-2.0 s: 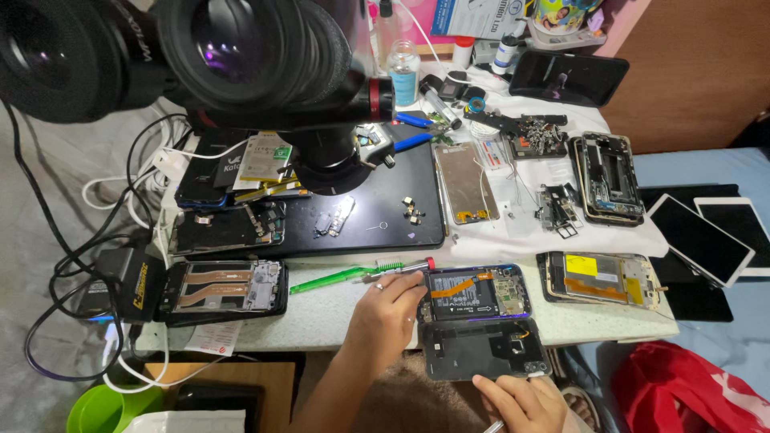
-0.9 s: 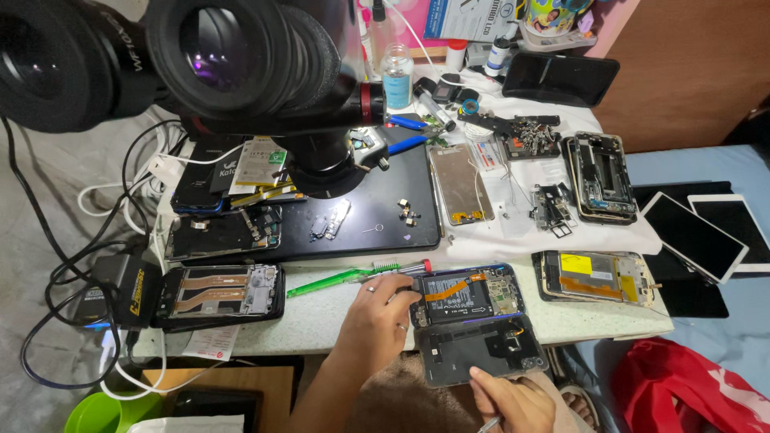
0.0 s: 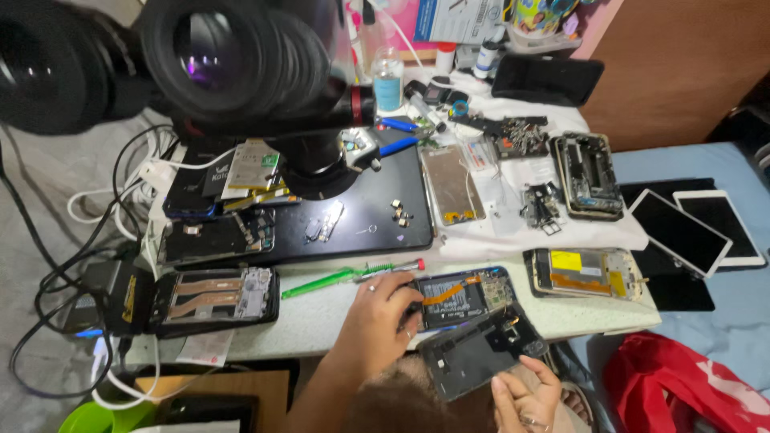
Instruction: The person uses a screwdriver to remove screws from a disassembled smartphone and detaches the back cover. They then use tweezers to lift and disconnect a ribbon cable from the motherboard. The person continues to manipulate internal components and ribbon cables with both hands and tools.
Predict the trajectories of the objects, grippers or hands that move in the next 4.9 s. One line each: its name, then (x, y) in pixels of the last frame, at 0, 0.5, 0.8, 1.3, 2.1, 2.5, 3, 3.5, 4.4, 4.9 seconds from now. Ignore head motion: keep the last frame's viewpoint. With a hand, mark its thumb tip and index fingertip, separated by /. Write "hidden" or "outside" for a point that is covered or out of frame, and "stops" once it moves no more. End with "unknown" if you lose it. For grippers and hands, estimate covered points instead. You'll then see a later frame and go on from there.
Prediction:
opened blue smartphone with orange ribbon cable: (462, 298) (462, 304) (466, 307) (474, 323) (474, 320) (475, 322) (476, 319) (474, 322) (448, 312) (446, 303)
black phone back cover: (482, 351) (480, 360) (480, 362) (493, 376) (493, 372) (499, 371) (505, 361) (509, 352) (444, 278) (439, 251)
silver screwdriver with red cap: (393, 268) (393, 268) (393, 268) (393, 268) (400, 271) (407, 278) (396, 276) (395, 292) (396, 334) (392, 309)
metal tweezers: (521, 408) (545, 397) (542, 389) (537, 393) (537, 389) (548, 389) (551, 371) (541, 372) (424, 254) (423, 235)
left hand: (417, 321)/(417, 300) (438, 342)/(435, 287) (431, 321)/(435, 284) (428, 327)/(438, 307) (415, 289)/(416, 282) (398, 324)/(404, 300) (416, 300)/(428, 279) (401, 301)/(408, 284) (394, 339)/(404, 321) (396, 317)/(389, 298)
right hand: (497, 377)/(527, 354) (486, 396)/(490, 376) (496, 381)/(509, 350) (488, 370)/(491, 350) (489, 365)/(488, 348) (485, 363)/(486, 342) (501, 386)/(497, 355) (502, 354)/(506, 324) (462, 281)/(449, 261) (451, 249)/(439, 234)

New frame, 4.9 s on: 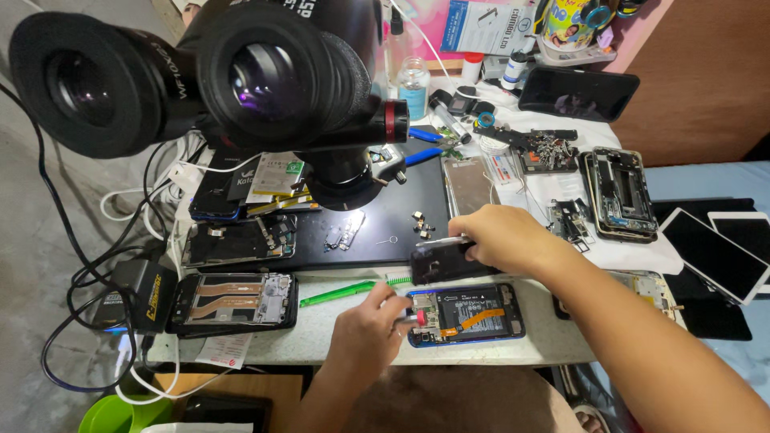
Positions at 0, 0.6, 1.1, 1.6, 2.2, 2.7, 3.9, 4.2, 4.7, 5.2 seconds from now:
silver screwdriver with red cap: (409, 318) (409, 343) (404, 371) (360, 316) (358, 290) (410, 310) (411, 318) stops
left hand: (414, 326)/(407, 307) (410, 350)/(418, 314) (411, 356)/(417, 330) (327, 334)/(330, 317) (327, 296)/(354, 300) (402, 296)/(414, 303) (412, 311)/(392, 290) stops
right hand: (472, 259)/(460, 242) (454, 259)/(454, 237) (461, 370)/(426, 332) (483, 330)/(479, 314) (465, 327)/(465, 314) (452, 349)/(458, 321) (452, 334)/(458, 327) (452, 331)/(458, 328) (465, 323)/(459, 325) (459, 332)/(455, 326)

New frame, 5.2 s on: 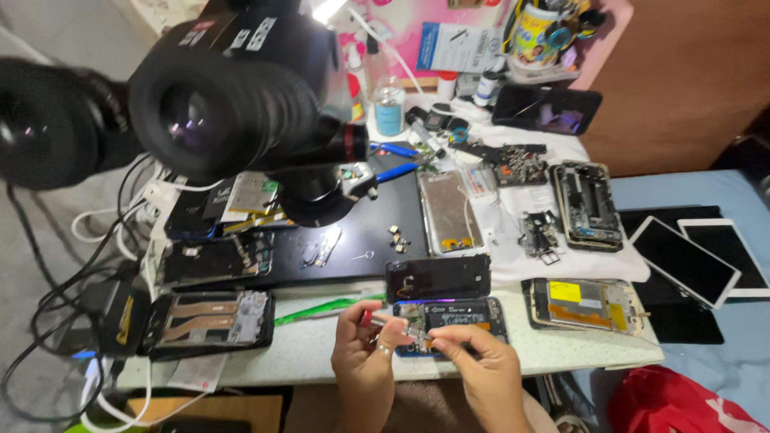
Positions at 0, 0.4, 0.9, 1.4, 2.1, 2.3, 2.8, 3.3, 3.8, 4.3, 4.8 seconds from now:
silver screwdriver with red cap: (397, 328) (397, 329) (376, 322) (337, 346) (371, 294) (385, 292) (409, 295) (415, 296) hidden hidden hidden
left hand: (397, 322)/(379, 302) (394, 324)/(378, 306) (373, 321)/(353, 306) (328, 346)/(302, 326) (383, 292)/(366, 276) (398, 286)/(384, 272) (423, 284)/(410, 272) (429, 285)/(419, 271) (436, 291)/(434, 273) (435, 291)/(435, 266) (436, 286)/(434, 264)
right hand: (440, 343)/(437, 337) (443, 347)/(441, 337) (493, 283)/(479, 269) (525, 149)/(532, 149) (416, 334)/(431, 307) (418, 335)/(432, 307) (417, 336)/(440, 317) (420, 334)/(443, 321) (423, 333)/(443, 319) (423, 333)/(441, 306) (421, 334)/(441, 319)

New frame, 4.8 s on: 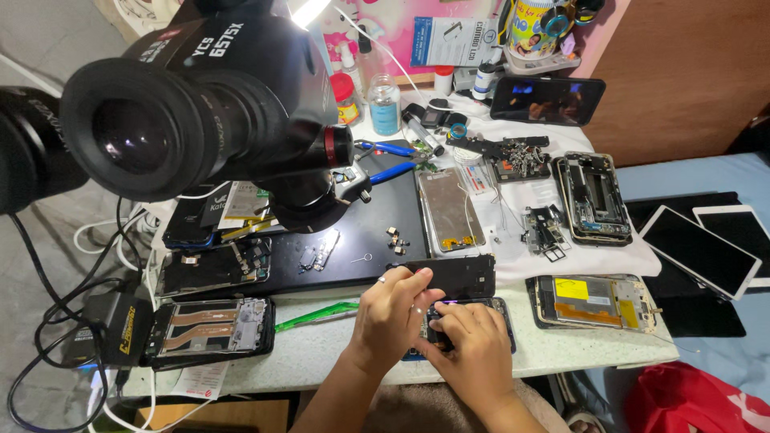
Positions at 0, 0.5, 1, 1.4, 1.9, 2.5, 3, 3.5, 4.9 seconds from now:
silver screwdriver with red cap: hidden hidden hidden (411, 292) (411, 294) (414, 295) (410, 294) (398, 294) (424, 307)
left hand: (431, 291)/(427, 269) (434, 287)/(435, 268) (428, 286)/(429, 270) (429, 288)/(424, 271) (425, 292)/(418, 271) (427, 295)/(416, 271) (419, 293)/(403, 270) (411, 296)/(387, 273) (429, 313)/(419, 293)
right hand: (418, 341)/(439, 325) (420, 338)/(436, 310) (428, 334)/(438, 327) (435, 320)/(442, 316) (440, 313)/(438, 305) (441, 312)/(439, 300) (440, 314)/(438, 300) (438, 315)/(441, 311) (438, 326)/(435, 320)

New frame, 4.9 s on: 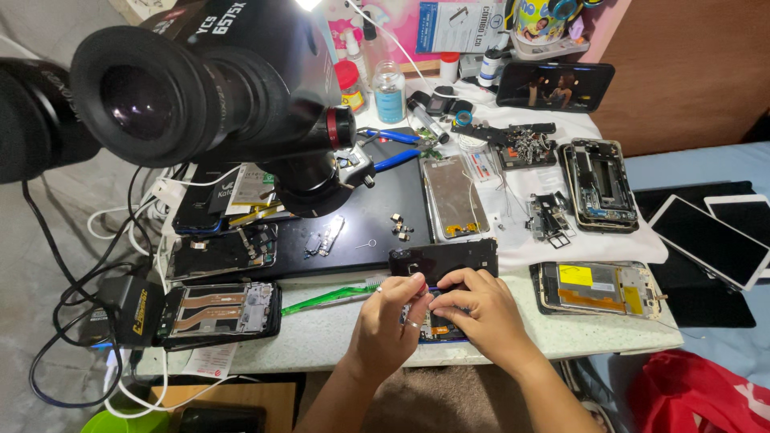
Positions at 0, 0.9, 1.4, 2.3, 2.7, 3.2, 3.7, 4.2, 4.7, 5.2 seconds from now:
silver screwdriver with red cap: (425, 292) (425, 293) (428, 297) (431, 295) (429, 293) (426, 291) (422, 292) (413, 294) (400, 284) (401, 286)
left hand: (430, 299)/(419, 278) (427, 297)/(418, 276) (430, 303)/(429, 283) (439, 305)/(431, 288) (433, 301)/(428, 282) (431, 300)/(422, 281) (429, 299)/(420, 277) (425, 303)/(411, 280) (410, 288)/(385, 267) (413, 288)/(394, 271)

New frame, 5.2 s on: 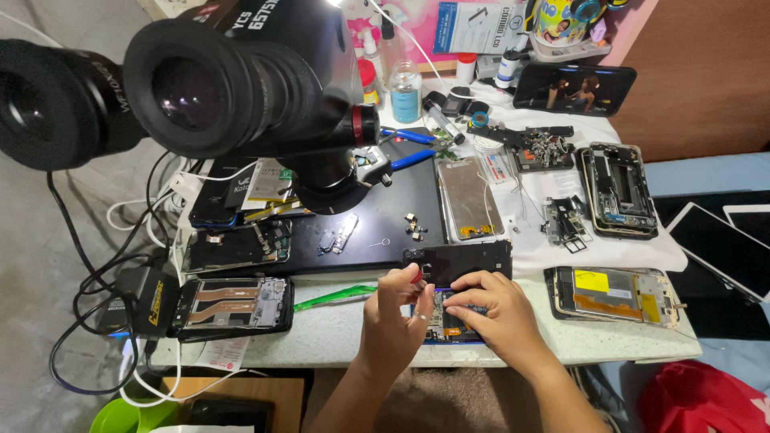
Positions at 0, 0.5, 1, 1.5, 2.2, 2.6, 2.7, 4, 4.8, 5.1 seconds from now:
silver screwdriver with red cap: (420, 284) (412, 280) (381, 285) (388, 287) (403, 285) (399, 283) (399, 284) (388, 280) stops
left hand: (432, 287)/(414, 269) (421, 285)/(401, 265) (375, 278)/(350, 263) (381, 277)/(354, 260) (402, 291)/(375, 275) (394, 282)/(370, 270) (394, 281)/(370, 270) (379, 276)/(354, 267) stops
right hand: (453, 310)/(450, 306) (450, 314)/(451, 307) (448, 309)/(444, 299) (547, 150)/(550, 150) (461, 305)/(457, 291) (454, 311)/(450, 294) (453, 310)/(450, 295) (468, 364)/(463, 356) outside outside

